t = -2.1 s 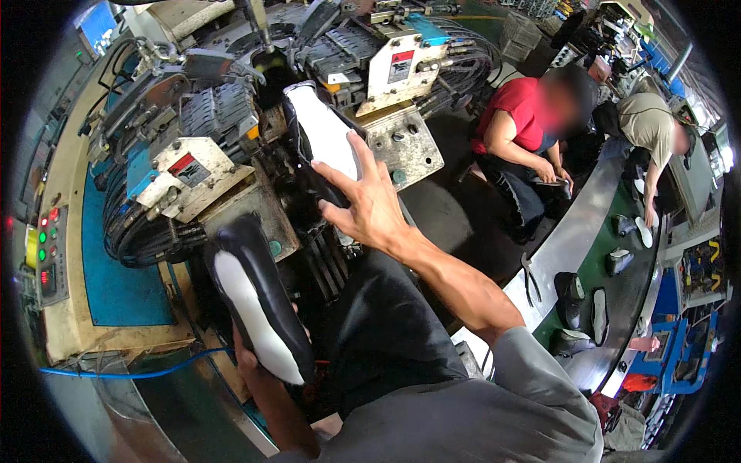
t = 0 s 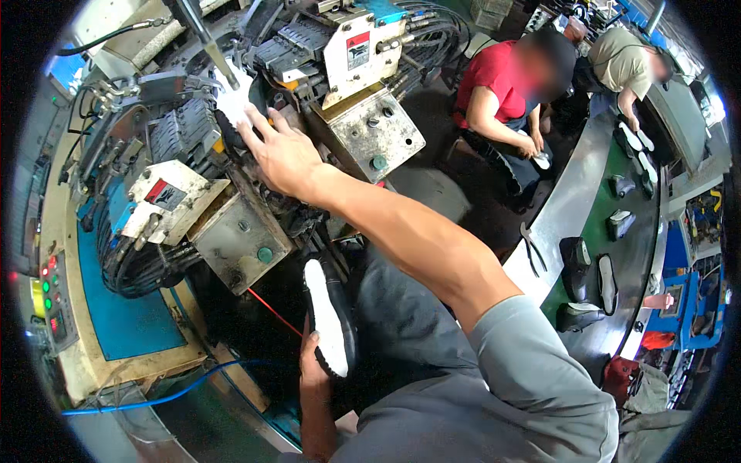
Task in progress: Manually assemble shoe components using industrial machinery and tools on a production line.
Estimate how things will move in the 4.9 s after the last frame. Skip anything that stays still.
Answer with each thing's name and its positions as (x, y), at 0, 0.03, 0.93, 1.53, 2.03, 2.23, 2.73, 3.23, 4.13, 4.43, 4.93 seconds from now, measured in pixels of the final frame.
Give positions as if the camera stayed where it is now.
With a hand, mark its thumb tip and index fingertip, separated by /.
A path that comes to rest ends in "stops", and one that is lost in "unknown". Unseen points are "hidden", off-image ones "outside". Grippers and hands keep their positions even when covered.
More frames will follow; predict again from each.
black shoe with white insole: (328, 318) (325, 320) (173, 399) stops
black shoe with white insole: (241, 110) (241, 110) (262, 110) (273, 140) (282, 149) (287, 159) (287, 159) (281, 145) (285, 144) (264, 126) (243, 93)
left hand: (317, 336)/(322, 309) (315, 340)/(321, 314) (225, 333)/(224, 324) (253, 145)/(248, 147) (247, 145)/(251, 149) (265, 233)/(268, 222) (290, 275)/(294, 266) (262, 188)/(261, 165) (315, 260)/(315, 249) (361, 281)/(362, 272) (385, 285)/(383, 277)
right hand: (257, 159)/(239, 116) (261, 163)/(244, 121) (267, 168)/(271, 134) (284, 211)/(265, 163) (298, 227)/(283, 180) (340, 226)/(346, 192) (341, 247)/(335, 221) (295, 213)/(274, 169) (292, 211)/(277, 168) (272, 187)/(258, 147) (242, 147)/(233, 111)

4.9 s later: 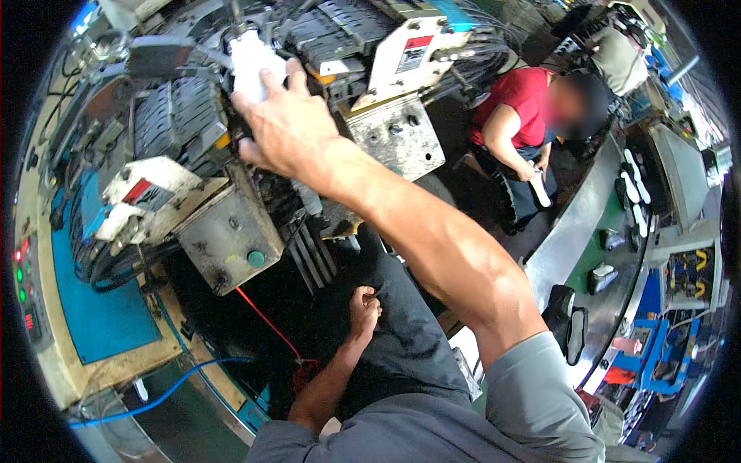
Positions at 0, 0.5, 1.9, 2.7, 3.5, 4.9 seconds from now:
black shoe with white insole: (259, 76) (309, 181) stops
black shoe with white insole: (555, 363) (555, 363) (538, 373) (426, 403) (440, 392) (432, 369)
left hand: (375, 300)/(374, 292) (381, 310)/(384, 300) (482, 357)/(477, 331) (413, 385)/(404, 338) (429, 357)/(429, 333) (417, 332)/(412, 304)
right hand: (247, 145)/(242, 96) (281, 191)/(269, 141) (546, 374)/(544, 370) (410, 398)/(417, 341) (421, 372)/(436, 340) (422, 335)/(425, 301)

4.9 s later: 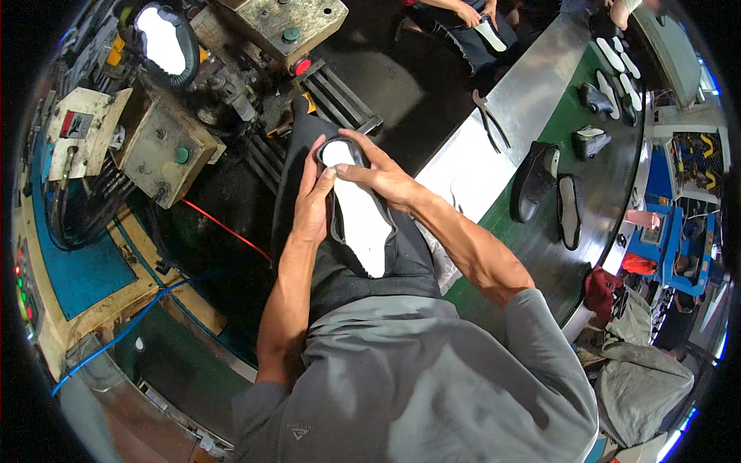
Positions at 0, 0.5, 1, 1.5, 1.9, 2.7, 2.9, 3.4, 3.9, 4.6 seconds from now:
black shoe with white insole: (164, 44) (164, 44) (164, 44) (164, 44) (164, 44) (164, 44) (164, 44) (166, 42) (109, 138) (197, 232)
black shoe with white insole: (358, 208) (348, 208) (277, 223) (293, 216) (311, 173) (318, 159) (313, 154) (280, 65) (130, 12) (144, 35)
left hand: (331, 165)/(326, 139) (324, 167)/(319, 143) (316, 293)/(261, 165) (306, 252)/(268, 173) (305, 187)/(306, 159) (283, 119)/(284, 115) (281, 124)/(282, 121) (148, 65)/(166, 55) (109, 211)/(151, 148) (199, 266)/(202, 229)
right hand: (340, 169)/(343, 135) (340, 166)/(336, 139) (348, 228)/(346, 170) (343, 221)/(337, 165) (322, 173)/(325, 150) (352, 229)/(323, 197) (353, 223)/(320, 196) (351, 181)/(329, 128) (190, 83)/(163, 48) (181, 95)/(158, 58)

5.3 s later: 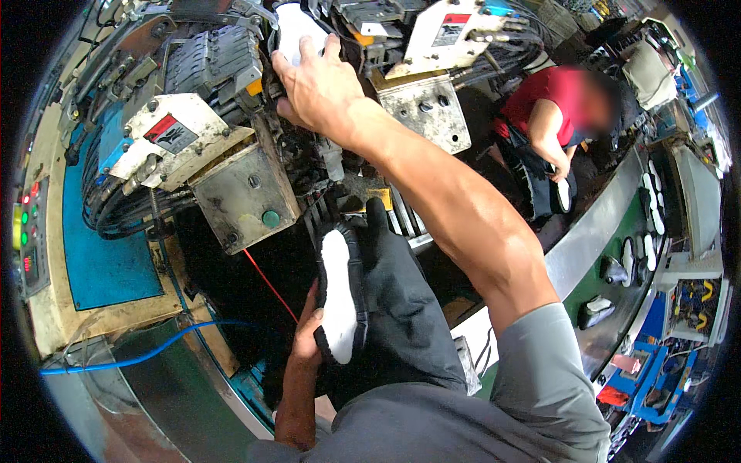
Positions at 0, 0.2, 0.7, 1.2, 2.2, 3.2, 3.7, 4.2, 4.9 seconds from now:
black shoe with white insole: (340, 294) (349, 281) (350, 283) (376, 343) hidden hidden hidden hidden hidden
black shoe with white insole: (303, 44) (304, 31) (298, 58) (311, 69) (349, 103) stops
black shoe with white insole: (550, 354) (550, 354) (550, 354) (550, 354) (550, 354) (510, 349) (425, 360) (417, 362) (405, 319)
left hand: (323, 313)/(323, 279) (331, 296)/(332, 268) (339, 307)/(331, 259) (378, 368)/(343, 318) (348, 294)/(348, 277) (498, 325)/(502, 287) (410, 314)/(409, 291) (398, 309)/(408, 293) (374, 270)/(378, 261)
right hand: (285, 103)/(282, 54) (286, 93)/(283, 40) (289, 93)/(284, 48) (395, 270)/(369, 252) (500, 333)/(502, 326) (530, 345)/(498, 330) (425, 334)/(430, 299) (402, 336)/(418, 300) (405, 369)/(398, 352)

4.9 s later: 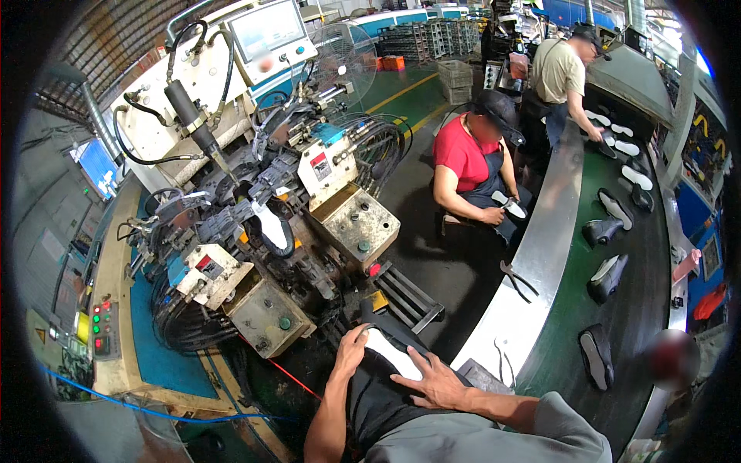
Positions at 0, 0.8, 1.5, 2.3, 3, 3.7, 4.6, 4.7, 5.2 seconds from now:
black shoe with white insole: (272, 227) (272, 227) (257, 270) (273, 349) (278, 304) (261, 461) hidden hidden hidden
black shoe with white insole: (393, 354) (400, 333) (287, 226) (275, 237) (263, 216) stops
black shoe with white insole: (596, 357) (596, 357) hidden hidden hidden hidden (592, 363) (592, 367) (550, 357)
left hand: (363, 333)/(366, 328) (359, 330)/(363, 331) (262, 315)/(264, 291) (299, 391)/(279, 361) (298, 353)/(267, 335) outside (461, 370)/(470, 360) (465, 371)/(473, 361) (490, 362)/(490, 346)
right hand: (414, 397)/(392, 377) (425, 379)/(409, 358) (312, 266)/(293, 244) (291, 276)/(275, 250) (263, 236)/(250, 211) (396, 324)/(385, 316) (586, 392)/(604, 374) (588, 392)/(608, 367) (544, 369)/(556, 361)

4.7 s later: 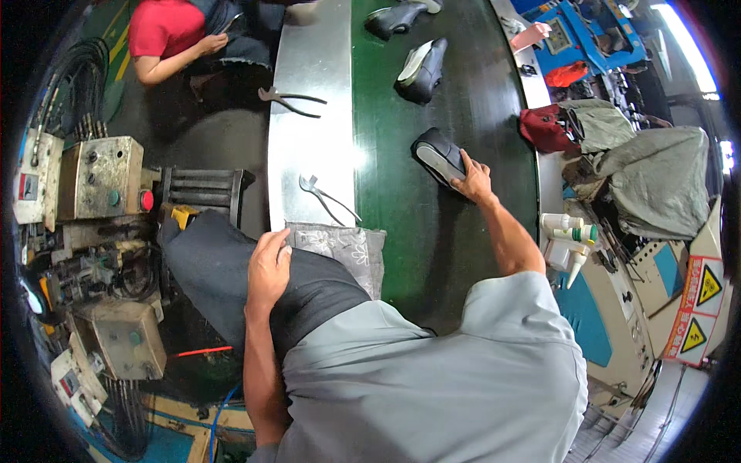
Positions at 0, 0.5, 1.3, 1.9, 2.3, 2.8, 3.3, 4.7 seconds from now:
black shoe with white insole: (443, 161) (375, 181) (145, 416) (134, 439) (128, 429) (142, 389) (151, 368) (152, 353)
left hand: (286, 249)/(286, 231) (303, 223)/(293, 200) (166, 330)/(151, 302) (170, 325)/(154, 305) (174, 334)/(156, 303) (175, 287)/(163, 270) (185, 288)/(173, 272) (170, 281)/(168, 273)
right hand: (452, 181)/(462, 148) (379, 186)/(391, 167) (234, 330)/(206, 288) (186, 331)/(158, 299) (185, 330)/(153, 283) (185, 301)/(167, 265) (190, 287)/(175, 259) (273, 310)/(237, 310)

